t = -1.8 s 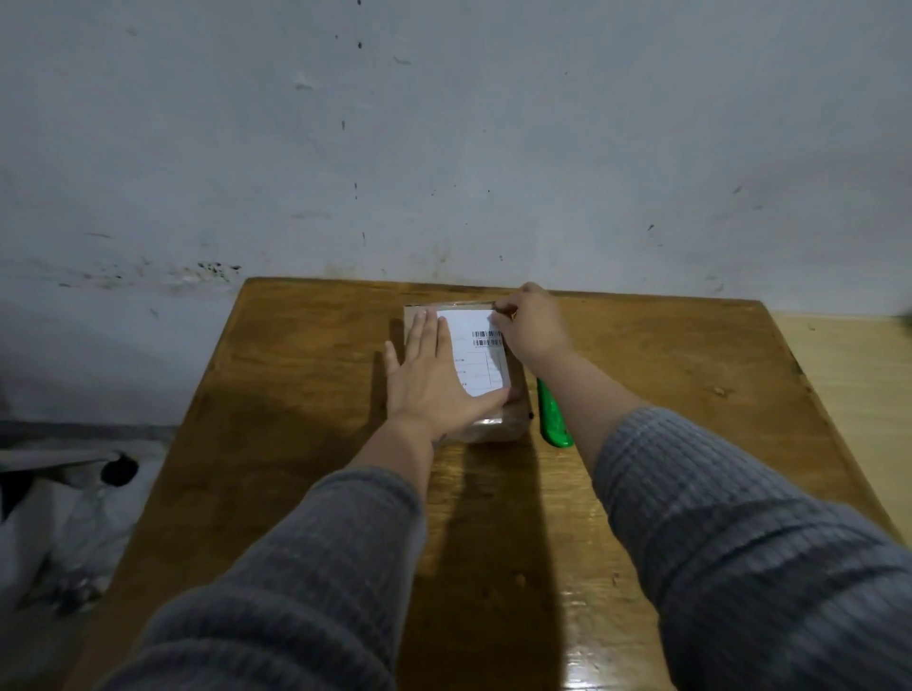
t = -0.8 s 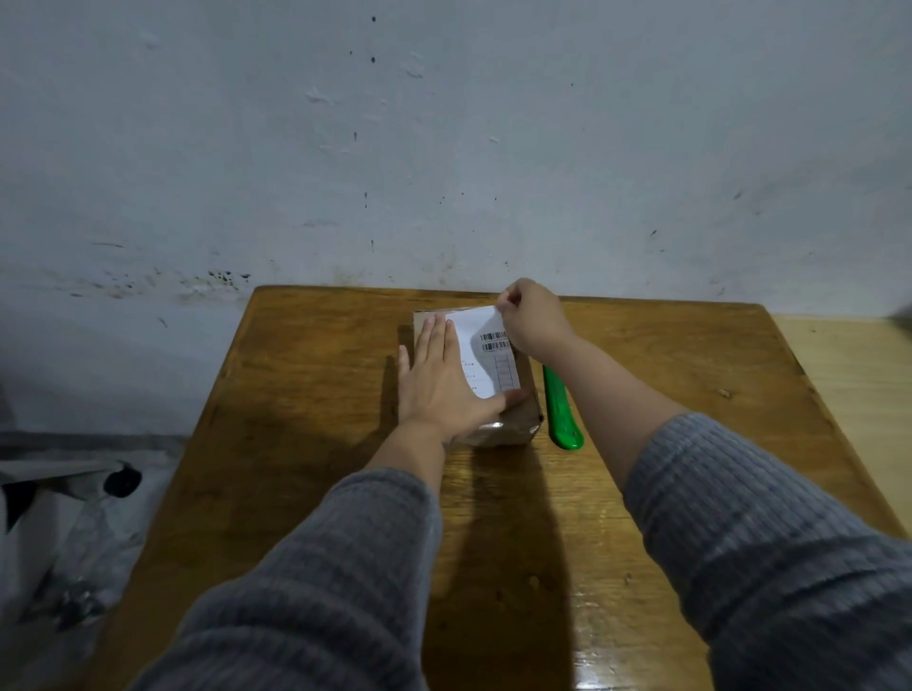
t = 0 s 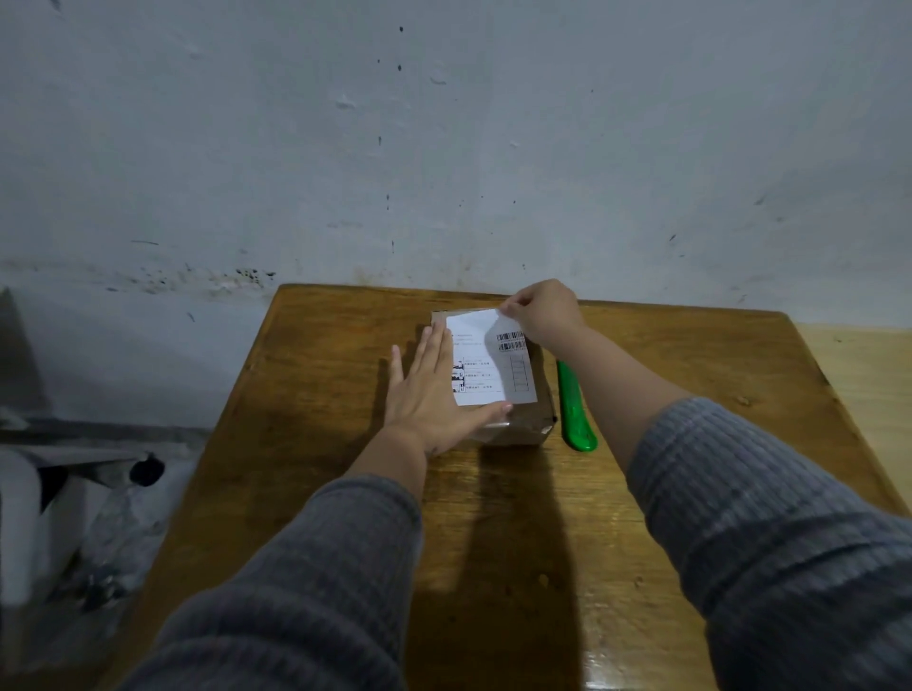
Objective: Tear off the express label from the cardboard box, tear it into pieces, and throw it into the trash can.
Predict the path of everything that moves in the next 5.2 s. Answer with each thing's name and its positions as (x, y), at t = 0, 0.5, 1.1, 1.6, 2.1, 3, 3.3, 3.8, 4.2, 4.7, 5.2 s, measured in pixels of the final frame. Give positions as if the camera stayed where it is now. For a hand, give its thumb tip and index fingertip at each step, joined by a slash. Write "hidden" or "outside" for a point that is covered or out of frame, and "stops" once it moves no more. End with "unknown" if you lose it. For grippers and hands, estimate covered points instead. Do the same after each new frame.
white shipping label: (490, 358) (492, 356) (491, 365) (490, 367) (522, 352) (881, 652) outside outside outside outside outside
left hand: (513, 405)/(445, 321) (511, 402)/(448, 321) (512, 400)/(449, 321) (506, 418)/(454, 331) (505, 354)/(472, 307) (892, 576)/(881, 578) outside outside outside outside outside
right hand: (503, 303)/(501, 309) (508, 313)/(502, 298) (494, 325)/(498, 326) (500, 325)/(496, 334) (546, 299)/(540, 304) (884, 587)/(890, 587) outside outside outside outside outside

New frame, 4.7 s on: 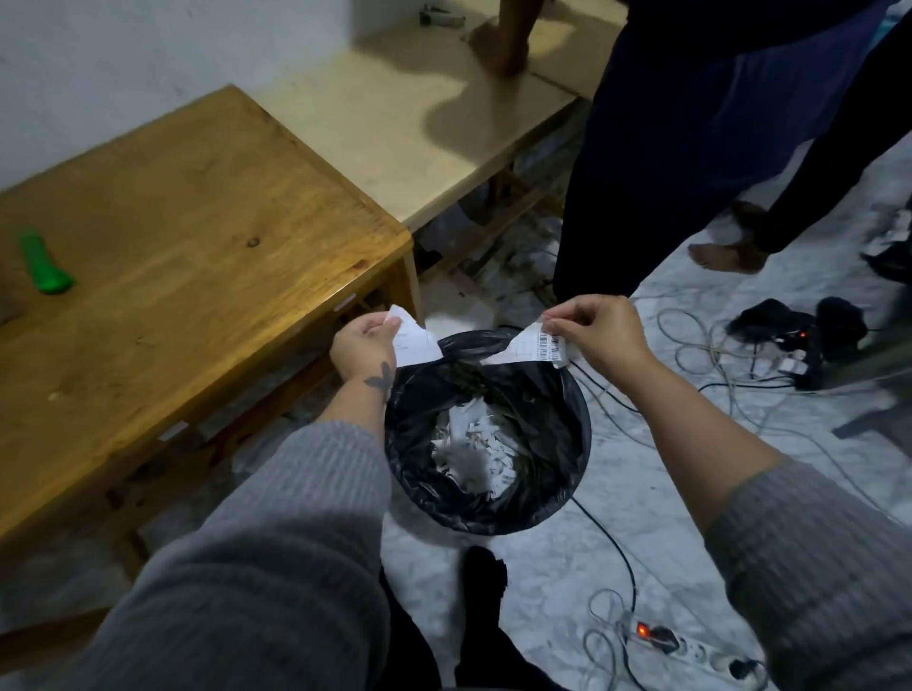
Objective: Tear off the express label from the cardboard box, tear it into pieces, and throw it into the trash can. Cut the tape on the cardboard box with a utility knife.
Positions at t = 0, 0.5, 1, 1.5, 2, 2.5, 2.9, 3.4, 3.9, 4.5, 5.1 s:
white shipping label: (530, 346) (498, 346) (479, 337) (477, 356) (474, 347) (494, 342) (496, 364) (504, 386) hidden hidden hidden
left hand: (396, 315)/(392, 314) (502, 327)/(491, 323) (481, 314)/(478, 309) (480, 314)/(481, 320) (476, 299)/(477, 315) (404, 309)/(411, 319) (489, 335)/(486, 340) (498, 390)/(499, 379) (478, 401)/(465, 384) (179, 295)/(182, 288) outside
right hand: (546, 324)/(543, 318) (517, 305)/(514, 290) (482, 324)/(483, 325) (476, 329)/(483, 332) (484, 316)/(492, 323) (517, 327)/(514, 325) (504, 347)/(502, 335) (517, 378)/(515, 373) (502, 407)/(497, 399) (215, 294)/(221, 288) (13, 271)/(21, 263)

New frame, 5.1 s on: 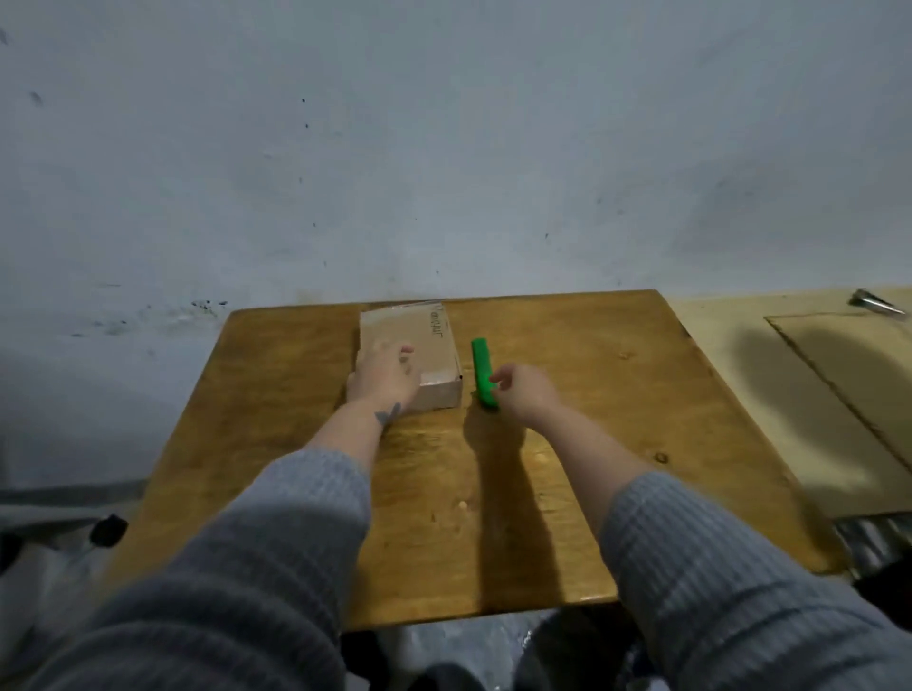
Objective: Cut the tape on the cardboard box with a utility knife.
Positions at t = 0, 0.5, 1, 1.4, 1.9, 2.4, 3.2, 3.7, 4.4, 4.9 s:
green utility knife: (483, 372) (477, 343) (454, 291) (417, 290) (407, 296) (402, 292) (454, 288) (469, 300) (416, 372) (411, 371)
left hand: (417, 360)/(414, 346) (410, 340)/(374, 318) (412, 340)/(373, 316) (411, 340)/(371, 317) (410, 341)/(370, 318) (411, 340)/(370, 318) (411, 340)/(369, 318) (416, 338)/(373, 317) (389, 401)/(369, 338) (388, 400)/(368, 336)
right hand: (494, 390)/(492, 379) (481, 357)/(485, 342) (451, 296)/(443, 283) (429, 288)/(417, 280) (420, 293)/(404, 285) (420, 278)/(400, 275) (486, 275)/(460, 269) (484, 299)/(472, 285) (441, 370)/(421, 352) (435, 365)/(415, 351)

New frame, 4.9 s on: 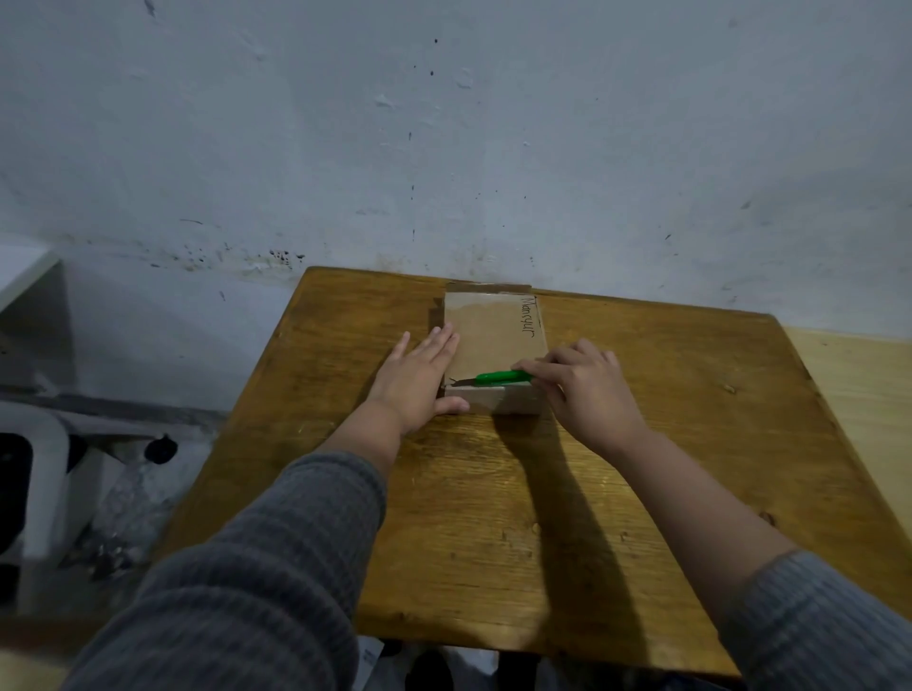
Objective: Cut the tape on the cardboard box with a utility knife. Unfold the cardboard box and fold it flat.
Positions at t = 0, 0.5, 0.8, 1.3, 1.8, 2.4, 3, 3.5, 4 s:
green utility knife: (507, 376) (507, 375) (513, 376) (556, 375) (642, 364) (653, 353) (645, 365) stops
left hand: (471, 400)/(458, 325) (471, 400)/(458, 326) (470, 399)/(459, 326) (515, 405)/(501, 319) (533, 395)/(504, 325) (532, 356)/(508, 312) (533, 354)/(511, 310) (517, 362)/(497, 317) (506, 365)/(488, 319)
right hand: (537, 376)/(514, 355) (535, 375)/(514, 354) (540, 385)/(520, 352) (582, 379)/(565, 356) (655, 373)/(654, 352) (649, 370)/(665, 356) (597, 347)/(606, 326) (569, 389)/(566, 366) (528, 366)/(528, 337)

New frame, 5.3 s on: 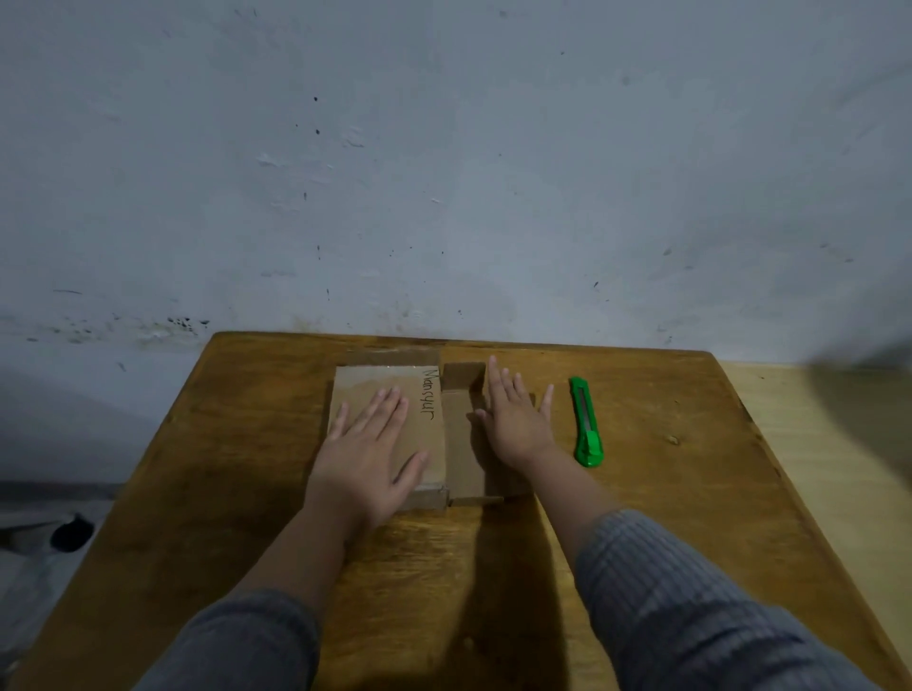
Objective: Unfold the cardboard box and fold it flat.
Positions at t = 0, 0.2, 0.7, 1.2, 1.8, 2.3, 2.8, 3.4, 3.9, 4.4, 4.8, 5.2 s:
brown cardboard box: (428, 432) (426, 430) (453, 443) (449, 531) (464, 615) (460, 600) (457, 575) (458, 550) (458, 555) (455, 566) (455, 566) (454, 574)
left hand: (426, 446)/(406, 388) (424, 453)/(406, 403) (402, 425)/(396, 390) (379, 500)/(352, 449) (383, 564)/(374, 503) (374, 570)/(371, 505) (407, 590)/(389, 505) (410, 591)/(391, 506) (409, 586)/(396, 508) (369, 616)/(321, 537) (369, 574)/(319, 523) (319, 586)/(318, 523)
right hand: (480, 404)/(496, 354) (480, 377)/(478, 338) (536, 413)/(533, 381) (562, 538)/(570, 497) (533, 610)/(524, 549) (535, 557)/(529, 509) (526, 470)/(543, 400) (505, 415)/(524, 370) (456, 520)/(473, 468) (435, 646)/(457, 565) stops

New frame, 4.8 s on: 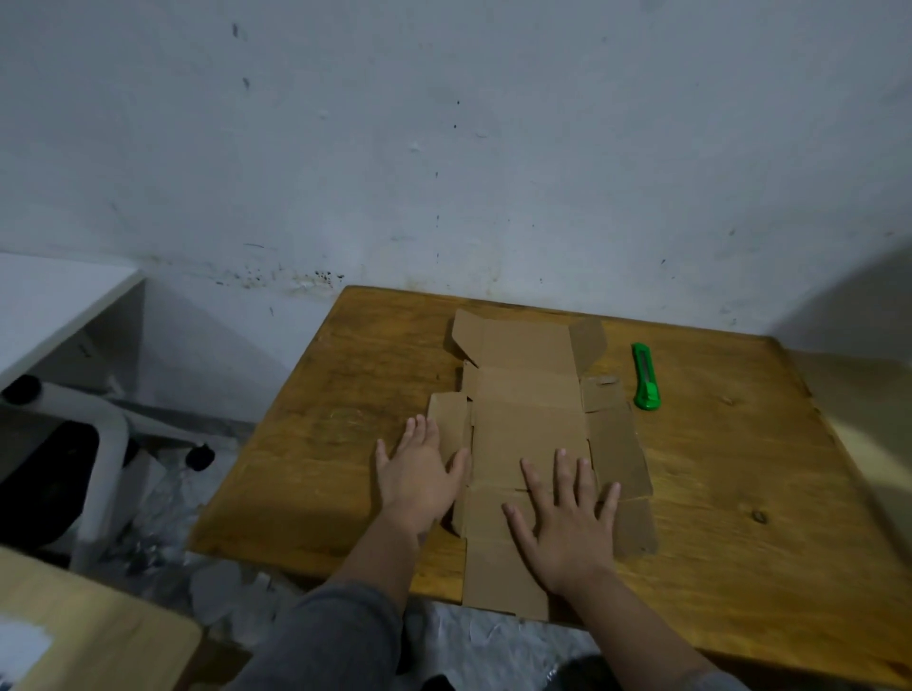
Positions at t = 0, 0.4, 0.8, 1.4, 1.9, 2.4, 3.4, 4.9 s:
brown cardboard box: (529, 447) (529, 448) (526, 448) (513, 439) (518, 434) (522, 419) (520, 410) (517, 419)
left hand: (464, 441)/(428, 409) (433, 434)/(431, 401) (418, 464)/(386, 422) (503, 422)/(469, 375) (495, 433)/(452, 386) (497, 420)/(449, 372) (509, 292)/(506, 274) (483, 447)/(490, 423)
right hand: (510, 500)/(529, 451) (511, 500)/(530, 451) (509, 499)/(526, 451) (547, 431)/(572, 398) (595, 370)/(612, 351) (606, 326)/(618, 306) (609, 372)/(630, 351) (582, 465)/(568, 440)

